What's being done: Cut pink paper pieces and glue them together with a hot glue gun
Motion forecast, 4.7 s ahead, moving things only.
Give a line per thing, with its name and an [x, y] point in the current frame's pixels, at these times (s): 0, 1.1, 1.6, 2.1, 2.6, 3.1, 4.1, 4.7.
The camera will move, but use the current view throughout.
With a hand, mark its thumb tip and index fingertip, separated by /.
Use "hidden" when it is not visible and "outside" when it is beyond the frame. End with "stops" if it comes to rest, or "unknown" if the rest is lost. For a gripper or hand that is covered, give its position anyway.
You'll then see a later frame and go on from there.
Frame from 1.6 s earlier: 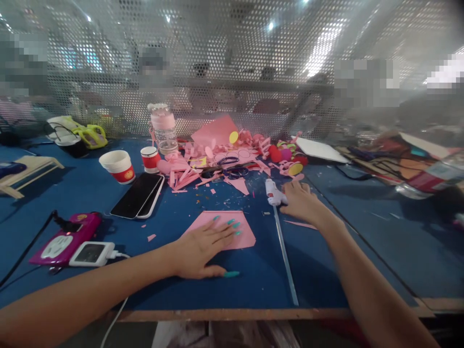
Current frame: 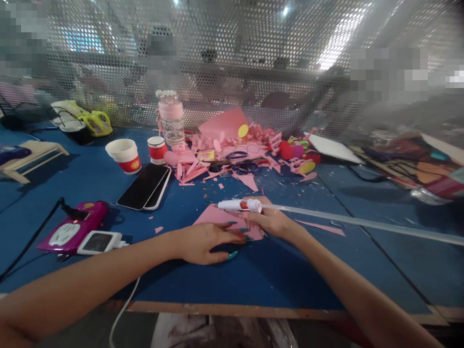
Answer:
white hot glue gun: [245, 206] [245, 208] [256, 207] [271, 205] [260, 207] [248, 208] [272, 208] [260, 209]
right hand: [242, 213]/[241, 212] [243, 216]/[249, 219] [256, 215]/[258, 220] [268, 213]/[269, 216] unknown

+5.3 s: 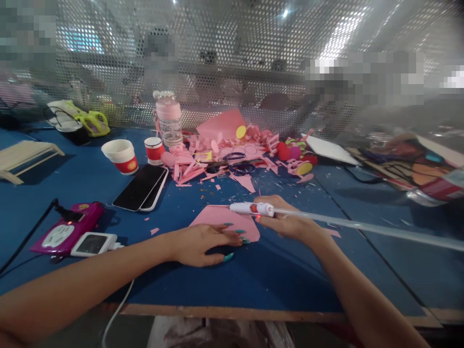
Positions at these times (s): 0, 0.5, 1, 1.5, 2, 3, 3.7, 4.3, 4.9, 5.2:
white hot glue gun: [257, 209] [256, 209] [286, 194] [280, 194] [284, 196] stops
left hand: [224, 259]/[246, 247] [225, 259]/[245, 246] [224, 255]/[246, 245] [228, 229]/[219, 188] [221, 228]/[220, 190] [222, 226]/[228, 194] [220, 224]/[227, 197] [221, 224]/[229, 196] [215, 224]/[223, 193] [218, 224]/[219, 191]
right hand: [257, 215]/[266, 217] [257, 219]/[264, 219] [288, 201]/[288, 201] [287, 195]/[286, 178] [247, 226]/[236, 191] [248, 232]/[235, 197] [247, 236]/[234, 200] [247, 234]/[237, 200] [239, 234]/[232, 195] [242, 233]/[238, 195]

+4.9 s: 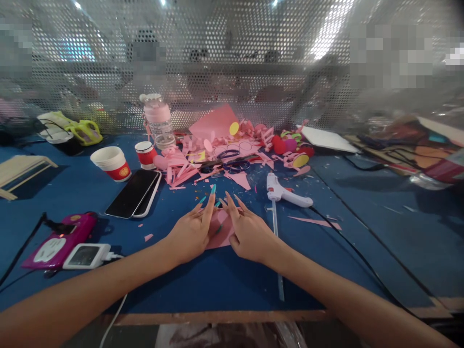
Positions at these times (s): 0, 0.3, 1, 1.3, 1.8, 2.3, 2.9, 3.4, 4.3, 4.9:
white hot glue gun: [278, 191] [278, 191] [275, 189] [276, 190] [274, 184] [279, 175] [264, 192] [240, 216] [228, 209] [229, 209]
cut pink paper piece: [220, 228] [220, 227] [223, 228] [223, 228] [221, 226] [216, 223] [218, 219] [216, 225] stops
left hand: [209, 225]/[214, 194] [212, 225]/[210, 191] [217, 223]/[205, 188] [223, 226]/[204, 183] [218, 228]/[215, 203] [210, 207]/[209, 191] [222, 268]/[242, 229] [219, 267]/[245, 256] [218, 265]/[239, 256] [217, 266]/[239, 256]
right hand: [235, 234]/[226, 194] [238, 233]/[232, 194] [274, 204]/[280, 180] [286, 202]/[289, 185] [276, 191]/[286, 177] [273, 181]/[274, 182] [253, 202]/[253, 207] [240, 224]/[248, 225] [229, 217]/[237, 214] [235, 216]/[237, 214]

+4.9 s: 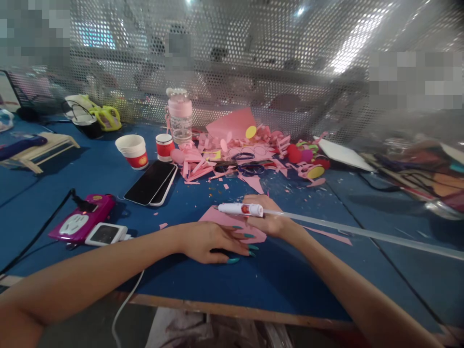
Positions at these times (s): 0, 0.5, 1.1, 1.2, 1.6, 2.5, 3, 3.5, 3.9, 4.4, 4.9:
white hot glue gun: [245, 210] [246, 210] [246, 211] [247, 211] [249, 211] [247, 212] [258, 214] [269, 215] [279, 215] [287, 214] [302, 202]
right hand: [250, 218]/[253, 216] [251, 218]/[254, 217] [251, 219]/[255, 217] [252, 218]/[255, 217] [253, 218]/[256, 218] [250, 218]/[255, 218] [259, 219]/[266, 221] [272, 221]/[279, 222] [285, 222]/[289, 223] [291, 221]/[292, 223] [306, 208]/[303, 208]

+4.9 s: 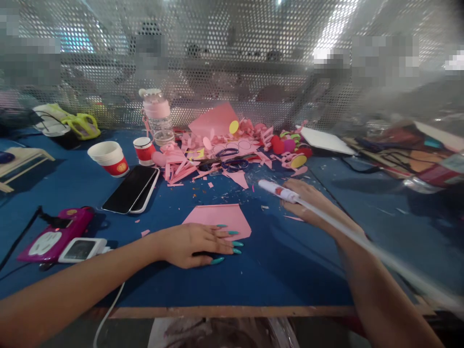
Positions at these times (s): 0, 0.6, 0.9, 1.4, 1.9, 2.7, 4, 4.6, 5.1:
left hand: [214, 261]/[238, 256] [214, 224]/[210, 188] [219, 236]/[211, 190] [218, 236]/[212, 191] [217, 237]/[215, 193] [216, 242]/[218, 199] [218, 247]/[218, 199] [220, 250]/[214, 201] [221, 252]/[214, 201]
right hand: [286, 198]/[284, 198] [257, 212]/[242, 181] [239, 229]/[226, 192] [238, 232]/[227, 190] [238, 233]/[226, 194] [237, 236]/[227, 199] stops

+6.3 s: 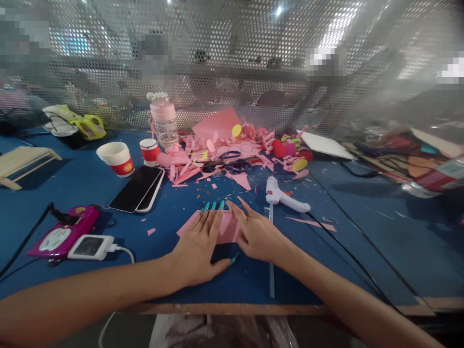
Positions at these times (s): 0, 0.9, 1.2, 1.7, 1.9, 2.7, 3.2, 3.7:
white hot glue gun: [277, 195] [273, 193] [279, 182] [254, 193] [237, 195] [229, 201] stops
cut pink paper piece: [222, 227] [220, 223] [221, 223] [218, 214] [218, 215] stops
left hand: [228, 260]/[224, 213] [228, 262]/[242, 229] [220, 254]/[243, 231] [220, 232]/[244, 227] [224, 248]/[240, 241] [222, 247]/[237, 244] stops
right hand: [240, 232]/[226, 203] [278, 204]/[282, 191] [276, 194]/[273, 191] [253, 203]/[252, 205] [234, 204]/[237, 210] [225, 209]/[233, 215] [228, 210]/[236, 215] [225, 212]/[229, 213]

